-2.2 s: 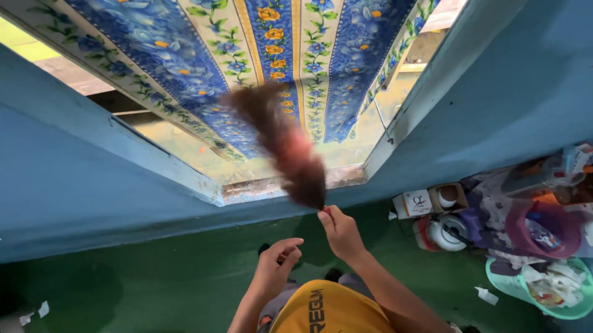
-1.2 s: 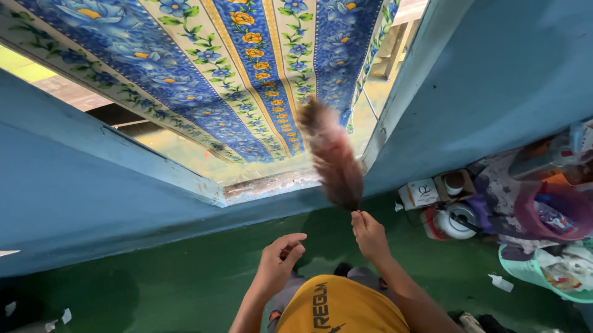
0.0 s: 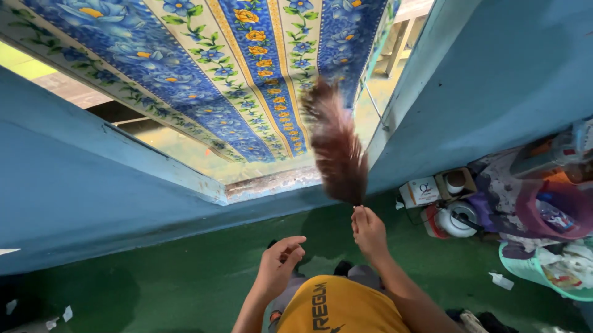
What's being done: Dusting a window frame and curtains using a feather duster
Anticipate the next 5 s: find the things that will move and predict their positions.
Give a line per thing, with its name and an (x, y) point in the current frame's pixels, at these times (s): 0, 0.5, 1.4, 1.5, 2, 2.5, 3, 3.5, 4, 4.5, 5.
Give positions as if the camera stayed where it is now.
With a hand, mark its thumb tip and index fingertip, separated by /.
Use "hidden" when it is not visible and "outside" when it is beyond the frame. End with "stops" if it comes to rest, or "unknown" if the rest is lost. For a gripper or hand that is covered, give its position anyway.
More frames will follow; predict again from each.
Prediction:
brown and pink feather duster: (337, 150) (345, 153) (365, 140) (328, 140) (348, 156) (347, 156) (316, 142) (286, 155) (320, 148) (329, 142) (310, 158)
right hand: (360, 206)/(355, 222) (361, 209)/(357, 226) (359, 202)/(354, 216) (352, 205)/(348, 218) (355, 212)/(351, 228) (356, 207)/(351, 223) (340, 201)/(340, 218) (329, 206)/(332, 221) (344, 209)/(345, 226) (348, 207)/(346, 221) (342, 216)/(344, 229)

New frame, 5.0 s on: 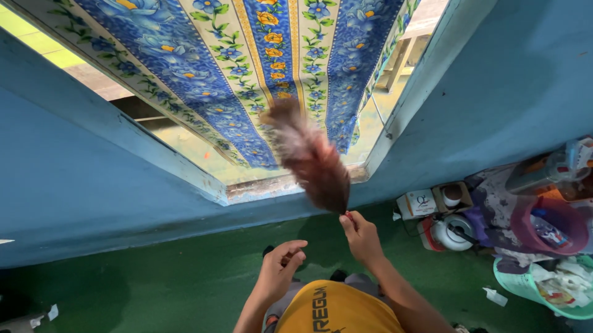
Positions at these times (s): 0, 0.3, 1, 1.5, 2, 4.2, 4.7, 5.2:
brown and pink feather duster: (313, 161) (299, 175) (300, 175) (303, 168) (221, 88) hidden outside (426, 102)
right hand: (343, 219)/(345, 232) (338, 223)/(344, 236) (340, 227)/(343, 237) (347, 219)/(346, 226) (309, 128)/(321, 122) outside outside (400, 177)/(404, 183)

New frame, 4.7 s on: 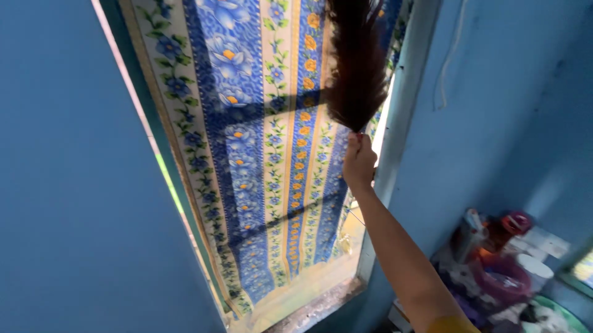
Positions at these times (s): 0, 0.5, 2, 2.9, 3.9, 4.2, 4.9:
brown and pink feather duster: (357, 65) (390, 203) (354, 321) (326, 331) outside outside (375, 312)
right hand: (352, 136)/(353, 145) (403, 259)/(407, 265) outside outside outside outside outside

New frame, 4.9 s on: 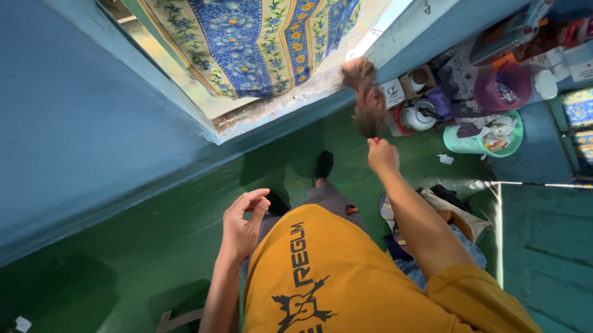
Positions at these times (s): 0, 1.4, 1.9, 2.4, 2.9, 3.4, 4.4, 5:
brown and pink feather duster: (368, 102) (257, 91) (269, 63) (253, 76) (243, 17) outside (284, 100) (287, 117)
left hand: (266, 201)/(267, 189) (262, 202)/(264, 190) (265, 199)/(270, 189) (276, 192)/(279, 183) (299, 173)/(302, 162) (319, 172)/(317, 159) (363, 175)/(362, 163) (371, 170)/(368, 158)
right hand: (368, 139)/(377, 147) (290, 138)/(303, 146) (311, 130)/(316, 135) (317, 132)/(326, 135) (322, 91)/(332, 99) (328, 53)/(344, 61) (350, 118)/(352, 132) (350, 128)/(363, 139)

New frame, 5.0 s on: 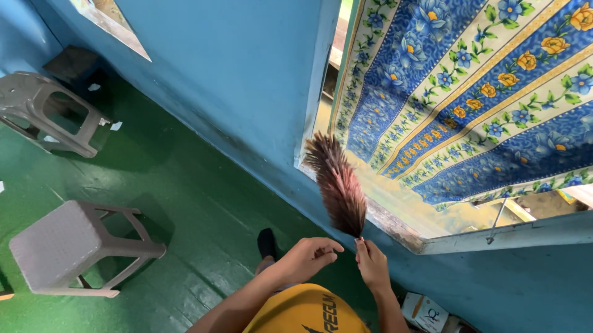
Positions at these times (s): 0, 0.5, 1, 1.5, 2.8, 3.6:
brown and pink feather duster: (338, 187) (339, 191) (339, 212) (333, 211) (353, 213) (305, 181)
left hand: (335, 254)/(344, 251) (333, 254)/(342, 251) (328, 258)/(336, 251) (321, 257)/(330, 250) (317, 251)/(324, 246) (292, 227)/(298, 225)
right hand: (361, 241)/(359, 259) (359, 243)/(354, 257) (354, 259)/(355, 266) (347, 254)/(350, 262) (345, 260)/(339, 264) (299, 220)/(297, 228)

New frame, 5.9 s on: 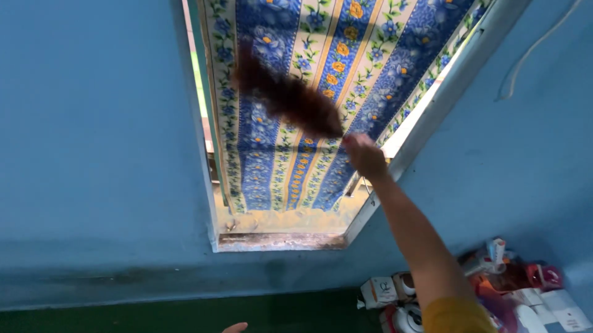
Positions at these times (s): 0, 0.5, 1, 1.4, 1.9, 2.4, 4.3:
brown and pink feather duster: (289, 98) (281, 161) (275, 203) (268, 207) (274, 177) (282, 143) hidden
right hand: (345, 142)/(348, 140) (348, 128)/(350, 138) (308, 210)/(311, 207) (294, 205)/(302, 201) (365, 112)/(367, 111) (336, 176)/(339, 168) (346, 267)/(337, 270)

